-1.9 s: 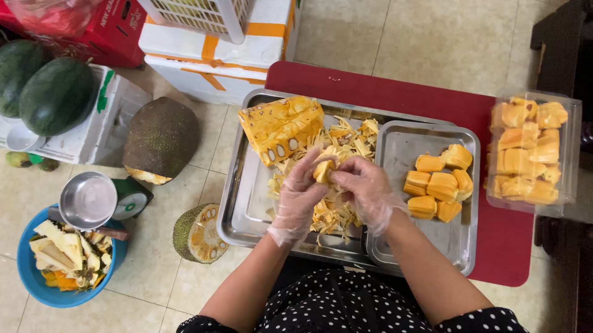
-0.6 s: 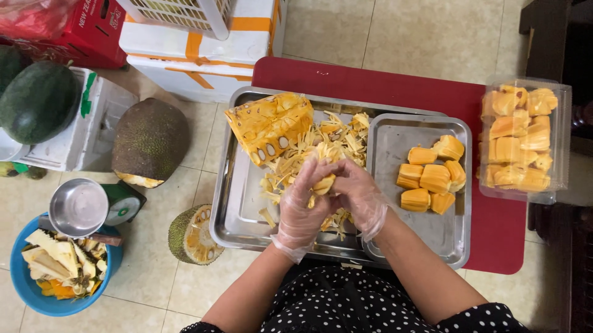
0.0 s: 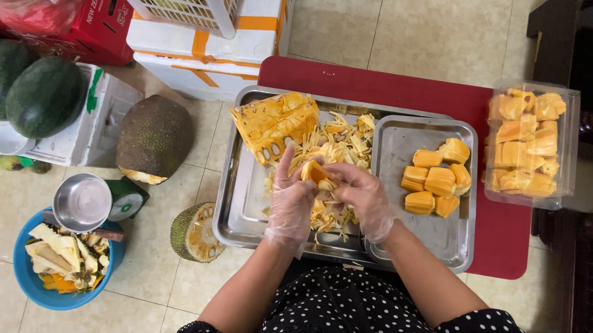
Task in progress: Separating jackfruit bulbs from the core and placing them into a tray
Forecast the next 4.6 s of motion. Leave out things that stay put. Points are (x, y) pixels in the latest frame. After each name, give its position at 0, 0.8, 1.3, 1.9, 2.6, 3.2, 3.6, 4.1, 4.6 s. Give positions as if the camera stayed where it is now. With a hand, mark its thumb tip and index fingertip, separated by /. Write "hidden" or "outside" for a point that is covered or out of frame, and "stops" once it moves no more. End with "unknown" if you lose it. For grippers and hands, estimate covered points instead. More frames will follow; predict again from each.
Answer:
large yellow jackfruit bulb: (314, 173) (314, 179) (274, 164) (261, 160) (335, 202) (434, 232) (451, 229) (449, 222) (449, 222)
left hand: (315, 184)/(290, 147) (306, 180)/(300, 157) (270, 167)/(273, 142) (256, 160)/(274, 145) (331, 204)/(330, 188) (336, 203)/(341, 193) (305, 193)/(307, 181) (304, 194)/(303, 179) (268, 181)/(267, 167)
right hand: (334, 192)/(325, 170) (334, 194)/(334, 186) (325, 219)/(321, 210) (314, 214)/(315, 197) (359, 226)/(362, 197) (441, 239)/(442, 237) (458, 224)/(470, 229) (367, 200)/(371, 184) (332, 206)/(347, 210)

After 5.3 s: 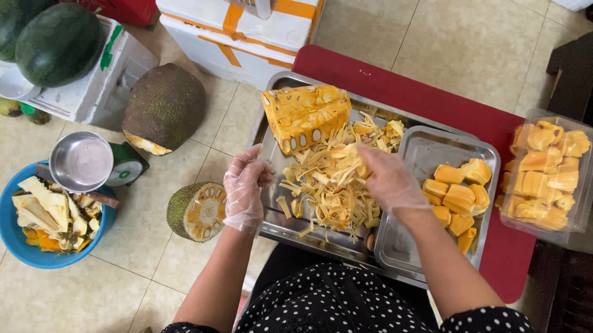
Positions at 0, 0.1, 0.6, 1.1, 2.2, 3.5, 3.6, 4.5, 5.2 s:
small pale yellow jackfruit bulb: hidden hidden hidden hidden (318, 189) (342, 191) (341, 192) (344, 194) (345, 196)
left hand: (263, 166)/(260, 150) (264, 165)/(260, 151) (255, 164)/(249, 150) (304, 191)/(310, 166) (314, 191)/(313, 185) (347, 203)/(338, 177) (346, 202)/(337, 177) (349, 200)/(343, 180) (348, 198)/(343, 192)
right hand: (371, 175)/(356, 144) (354, 188)/(324, 166) (365, 181)/(356, 160) (359, 192)/(340, 169) (343, 199)/(340, 181) (350, 198)/(353, 193) (353, 199)/(353, 194) (355, 202)/(355, 200) (353, 209)/(356, 183)

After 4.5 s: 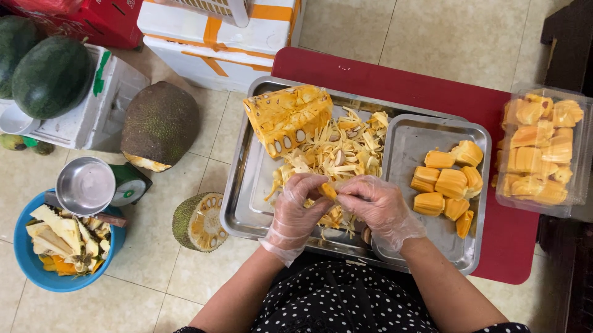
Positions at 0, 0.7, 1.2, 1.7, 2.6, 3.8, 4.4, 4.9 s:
small pale yellow jackfruit bulb: (328, 191) (329, 193) (333, 194) (335, 196) (336, 197) (326, 195) (315, 185) (310, 185)
left hand: (334, 196)/(325, 177) (332, 195)/(324, 189) (336, 198)/(332, 193) (337, 199)/(336, 195) (338, 200)/(337, 198) (339, 203)/(322, 189) (301, 174)/(319, 166) (301, 175)/(308, 163)
right hand: (338, 198)/(338, 196) (337, 205)/(339, 179) (342, 209)/(342, 173) (348, 210)/(343, 176) (351, 216)/(341, 178) (354, 205)/(350, 170) (367, 196)/(365, 168) (337, 213)/(347, 206)

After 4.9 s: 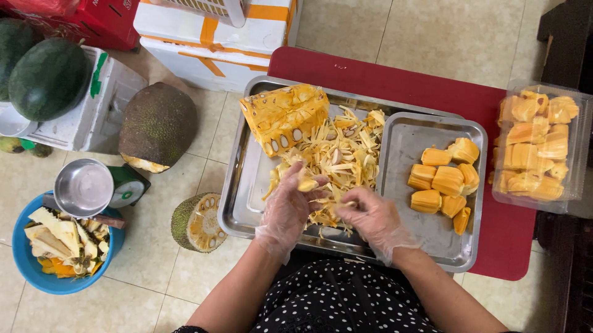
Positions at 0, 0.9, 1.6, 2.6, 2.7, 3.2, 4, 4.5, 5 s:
small pale yellow jackfruit bulb: (307, 183) (340, 223) (426, 195) (395, 182) stops
thin orange jackfruit bulb piece: hidden hidden hidden (321, 177) (321, 177) (320, 177) (330, 180) (332, 180) (332, 186)
left hand: (297, 174)/(304, 161) (346, 224)/(328, 186) (325, 179)/(318, 179) (323, 180)/(314, 188) (320, 185)/(314, 192) (306, 185)/(307, 186) (326, 193)/(323, 186) (337, 196)/(325, 183) (328, 199)/(328, 186)
right hand: (334, 211)/(343, 203) (344, 225)/(345, 227) (460, 202)/(438, 210) (337, 228)/(339, 232) (342, 223)/(347, 228) (317, 188)/(321, 183) (328, 185)/(333, 182) (336, 187)/(339, 181) (337, 186)/(337, 180)

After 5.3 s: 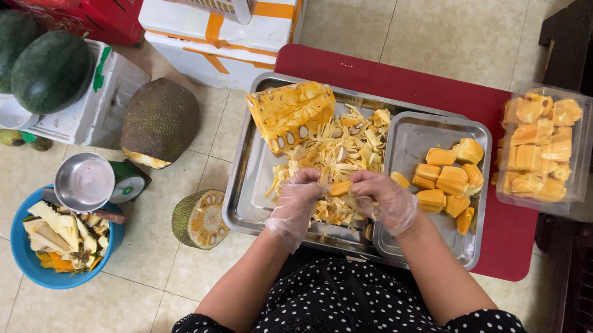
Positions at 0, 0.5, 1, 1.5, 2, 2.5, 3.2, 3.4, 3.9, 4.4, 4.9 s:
thin orange jackfruit bulb piece: (340, 188) (351, 175) (395, 177) (459, 192) (459, 192) (459, 192) (459, 192) (459, 192) (452, 198) (387, 186) (386, 186)
left hand: (329, 187)/(325, 177) (353, 193)/(343, 174) (323, 188)/(323, 186) (317, 188)/(314, 192) (324, 178)/(326, 177) (319, 188)/(319, 163) (303, 179)/(302, 152) (321, 185)/(321, 162) (382, 201)/(384, 183) (381, 183)/(385, 179) (401, 203)/(396, 178)
right hand: (345, 189)/(341, 179) (357, 174)/(362, 189) (407, 177)/(410, 194) (485, 194)/(481, 206) (433, 268)/(392, 212) (341, 211)/(333, 176) (476, 199)/(480, 203) (467, 197)/(468, 204) (450, 201)/(454, 199) (402, 191)/(410, 185) (385, 187)/(394, 183)

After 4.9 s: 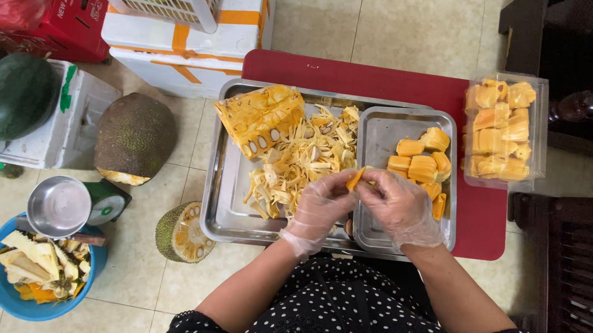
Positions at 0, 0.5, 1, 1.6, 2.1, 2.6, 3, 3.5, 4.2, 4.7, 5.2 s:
thin orange jackfruit bulb piece: (355, 179) (344, 180) (305, 170) (315, 177) (322, 179) (334, 198) (396, 201) (422, 234) (422, 234) hidden hidden
left hand: (370, 194)/(364, 171) (341, 185)/(343, 174) (299, 176)/(303, 161) (314, 186)/(313, 168) (319, 189)/(317, 173) (325, 209)/(320, 174) (300, 193)/(294, 158) (266, 178)/(249, 153) (265, 181)/(269, 170) (236, 123)/(204, 106) (257, 119)/(223, 103)
right hand: (353, 181)/(362, 176) (363, 183)/(362, 176) (334, 194)/(345, 204) (322, 206)/(327, 191) (356, 192)/(354, 186) (340, 205)/(339, 188) (402, 209)/(403, 204) (429, 253)/(440, 238) (380, 189)/(359, 158) (299, 147)/(289, 115) (314, 147)/(309, 114)

